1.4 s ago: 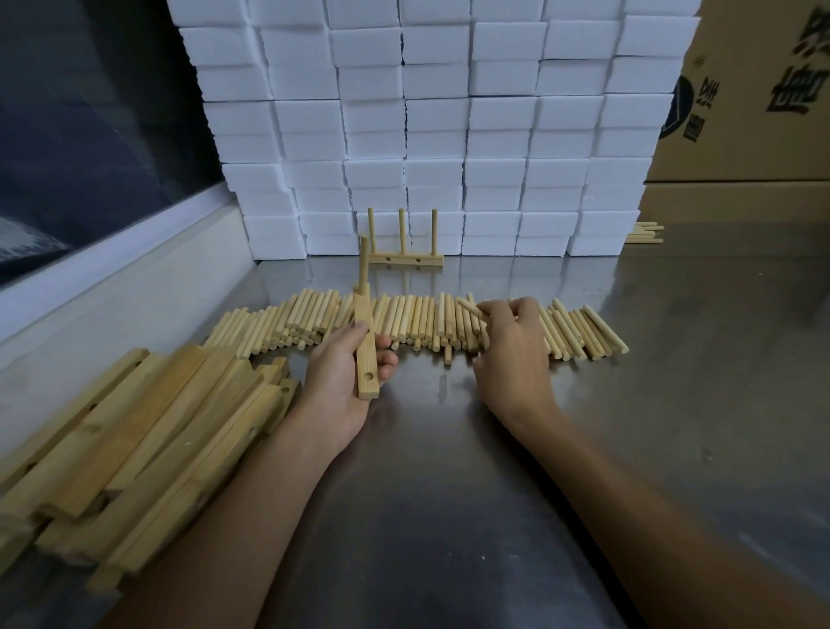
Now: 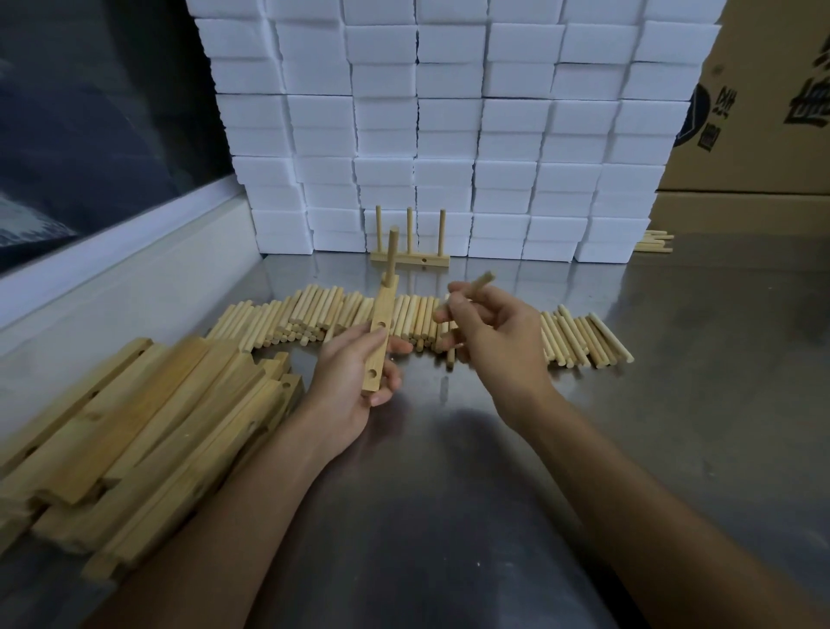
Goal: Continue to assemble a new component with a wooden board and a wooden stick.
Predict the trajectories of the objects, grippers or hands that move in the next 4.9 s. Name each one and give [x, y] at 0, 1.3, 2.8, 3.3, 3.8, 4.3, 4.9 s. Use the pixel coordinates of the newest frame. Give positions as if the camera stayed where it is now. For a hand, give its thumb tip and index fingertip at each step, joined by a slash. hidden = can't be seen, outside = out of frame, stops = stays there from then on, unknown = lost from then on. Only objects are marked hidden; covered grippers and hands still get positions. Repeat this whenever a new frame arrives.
wooden board with holes and a peg: [380, 335] [406, 331] [390, 365] [362, 353] [367, 357] stops
round wooden stick: [467, 292] [429, 319] [408, 319] [350, 300] [359, 301] stops
round wooden stick: hidden hidden hidden hidden [478, 316] [482, 319] [507, 293]
left hand: [385, 333]/[397, 331] [412, 334]/[429, 340] [375, 317]/[408, 337] [354, 315]/[388, 329] stops
right hand: [456, 296]/[447, 288] [415, 323]/[417, 331] [391, 337]/[395, 336] [475, 320]/[496, 316] [473, 335]/[487, 343] [490, 327]/[499, 345] [508, 304]/[520, 308]

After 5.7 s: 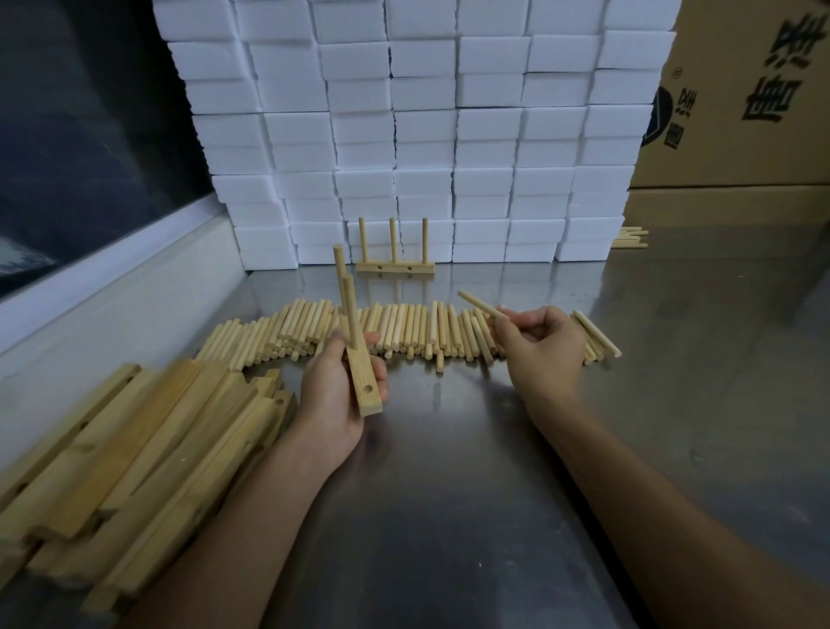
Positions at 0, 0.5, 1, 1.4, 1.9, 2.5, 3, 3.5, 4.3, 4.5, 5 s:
wooden board with holes and a peg: [362, 367] [362, 367] [362, 367] [361, 365] [354, 365] [351, 368] [348, 365] [349, 369] [349, 361] [373, 344] [411, 360]
round wooden stick: [351, 313] [352, 313] [352, 312] [352, 311] [347, 310] [356, 312] [353, 313] [357, 316] [363, 313] [392, 296] [417, 309]
round wooden stick: [485, 306] [505, 317] [488, 301] [439, 332] [397, 337] [371, 347] [360, 348] [358, 347] [383, 334] [432, 303] [464, 301]
left hand: [342, 327]/[383, 338] [343, 326]/[383, 337] [345, 325]/[383, 337] [342, 324]/[384, 338] [338, 328]/[379, 335] [333, 327]/[376, 335] [329, 329]/[376, 341] [338, 330]/[374, 349] [321, 329]/[366, 336] [356, 322]/[383, 331] [380, 328]/[391, 343]
right hand: [501, 320]/[508, 317] [496, 304]/[510, 318] [490, 306]/[482, 289] [406, 319]/[420, 337] [377, 347]/[370, 347] [357, 361]/[359, 361] [341, 366]/[364, 373] [345, 362]/[352, 376] [364, 347]/[377, 372] [425, 304]/[412, 323] [463, 298]/[447, 319]

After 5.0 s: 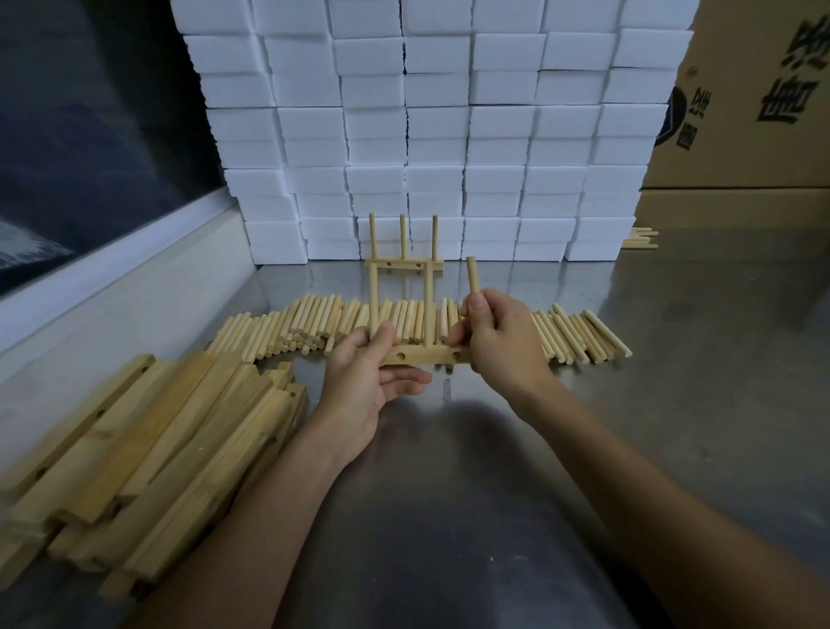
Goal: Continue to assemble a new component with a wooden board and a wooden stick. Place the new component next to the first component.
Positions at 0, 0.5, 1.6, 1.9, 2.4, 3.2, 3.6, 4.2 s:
wooden board with holes and a peg: [423, 355] [422, 357] [429, 328] [426, 301] [401, 278] [399, 267] stops
round wooden stick: [429, 305] [428, 305] [433, 277] [438, 256] [402, 245] [402, 237] stops
round wooden stick: [476, 298] [479, 298] [482, 276] [486, 258] [436, 244] [433, 238] stops
left hand: [392, 324]/[403, 338] [389, 326]/[399, 343] [371, 316]/[344, 318] [401, 355]/[394, 364] [408, 351]/[392, 367] [408, 348]/[393, 365] [409, 347]/[392, 365] [403, 348]/[385, 369]
right hand: [475, 295]/[459, 316] [476, 295]/[462, 321] [474, 318]/[473, 328] [474, 295]/[473, 294] [435, 271]/[441, 271] [430, 264]/[439, 263] [433, 259]/[444, 258] [439, 249]/[447, 254]

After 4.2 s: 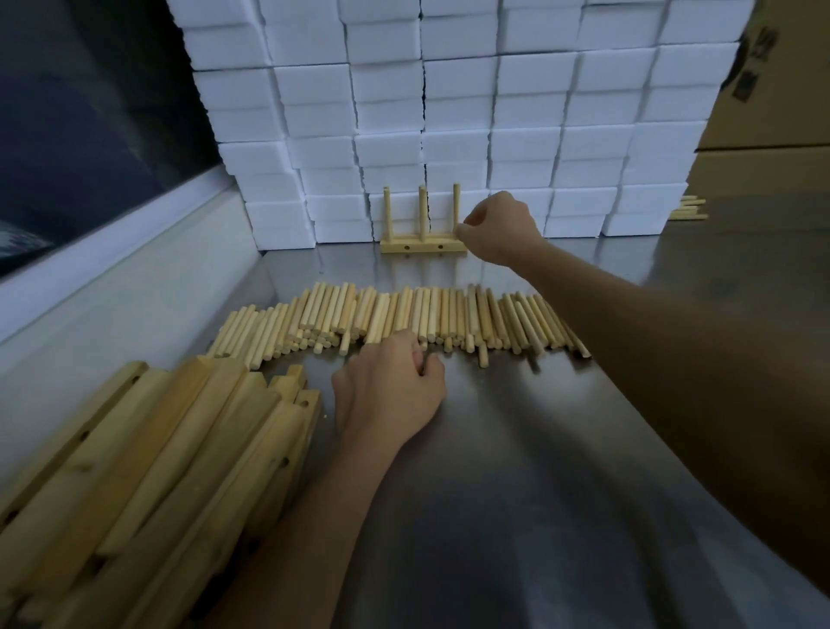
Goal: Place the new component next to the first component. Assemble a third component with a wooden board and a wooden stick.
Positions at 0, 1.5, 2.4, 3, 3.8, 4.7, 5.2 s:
wooden board with holes: hidden hidden [353, 515] [346, 521] [461, 358] [454, 357] [449, 329]
wooden board with holes: hidden [279, 508] outside stops
left hand: [429, 344]/[410, 370] [326, 411]/[325, 380] [387, 429]/[369, 375] [396, 438]/[380, 413] [461, 303]/[462, 287] [450, 311]/[478, 312] [433, 294]/[465, 295]
right hand: [464, 227]/[473, 232] [519, 308]/[517, 320] [519, 309]/[516, 320] [519, 309]/[516, 320] [510, 313]/[509, 323] [517, 310]/[515, 322] [491, 327]/[501, 301]

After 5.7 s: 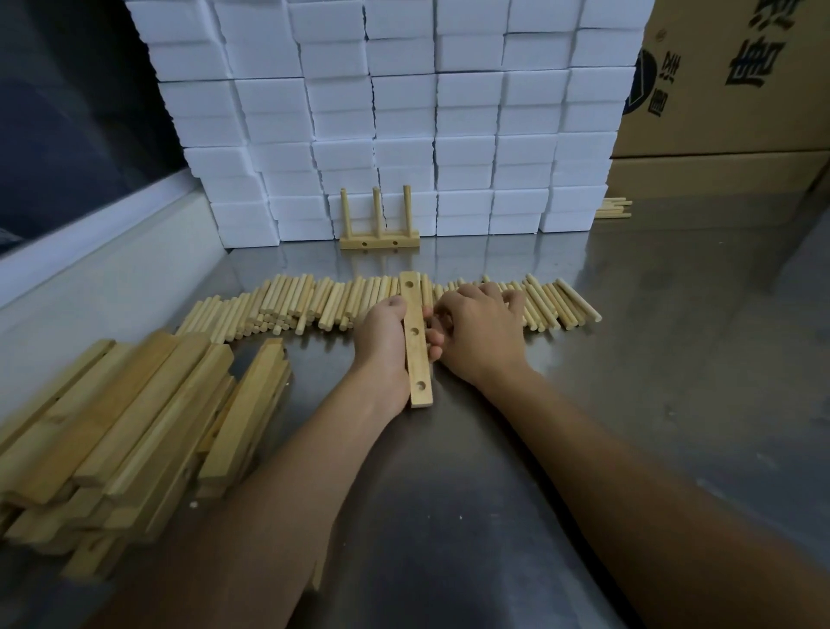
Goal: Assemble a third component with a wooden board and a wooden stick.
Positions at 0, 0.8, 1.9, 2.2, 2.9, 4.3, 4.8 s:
wooden board with holes: [416, 338] [404, 335] [389, 341] [384, 344] [384, 342] [395, 321] [390, 322]
round wooden stick: hidden [446, 270] [436, 290] [434, 296] [428, 296] [426, 312] [422, 312]
left hand: [400, 302]/[431, 308] [397, 297]/[421, 300] [404, 297]/[407, 270] [403, 303]/[400, 274] [395, 302]/[400, 271] [403, 320]/[408, 312] [397, 320]/[407, 302]
right hand: [438, 313]/[442, 317] [473, 296]/[458, 290] [432, 288]/[451, 311] [431, 294]/[443, 304] [423, 297]/[448, 327] [420, 311]/[436, 341] [413, 309]/[413, 343]

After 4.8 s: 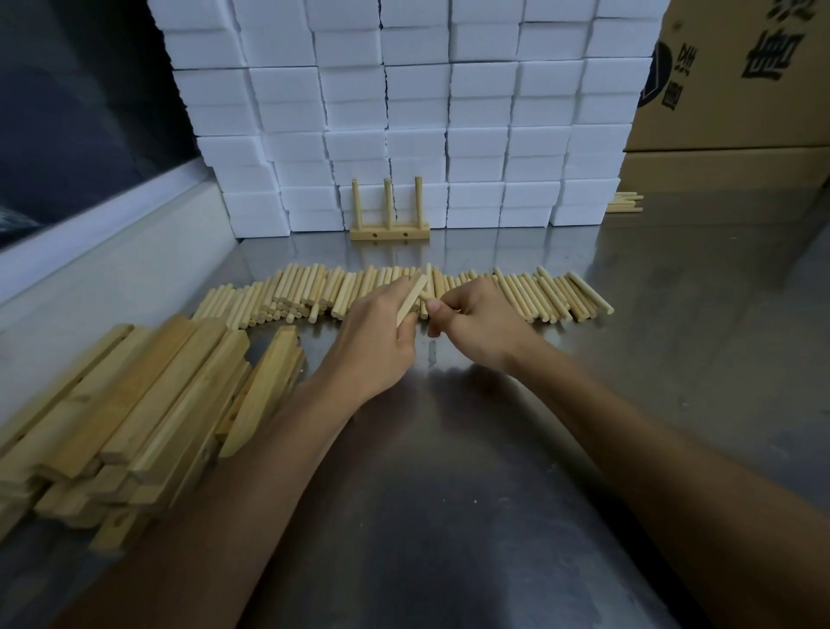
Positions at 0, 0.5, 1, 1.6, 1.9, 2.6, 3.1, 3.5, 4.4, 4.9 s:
wooden board with holes: [403, 311] [386, 323] [369, 320] [378, 331] [382, 332] [380, 322] [384, 324] [393, 318] [402, 328] [402, 330]
round wooden stick: [436, 301] [435, 292] [411, 255] [375, 243] [383, 249] [375, 237] [393, 241] [392, 237] [417, 244] [420, 243]
round wooden stick: hidden hidden hidden [470, 297] [464, 302] [467, 262] [477, 286] [476, 266] [415, 281] [409, 279]
left hand: [411, 309]/[421, 291] [402, 310]/[424, 289] [377, 295]/[388, 289] [381, 288]/[394, 292] [386, 310]/[396, 303] [384, 293]/[396, 300] [395, 306]/[402, 301] [402, 303]/[412, 305] [413, 325]/[431, 318] [415, 328]/[429, 323]
right hand: [426, 298]/[427, 332] [425, 286]/[430, 302] [490, 243]/[474, 276] [464, 304]/[484, 305] [472, 297]/[485, 309] [475, 275]/[472, 270] [452, 272]/[481, 302] [466, 262]/[465, 281] [403, 278]/[418, 291] [391, 276]/[416, 293]

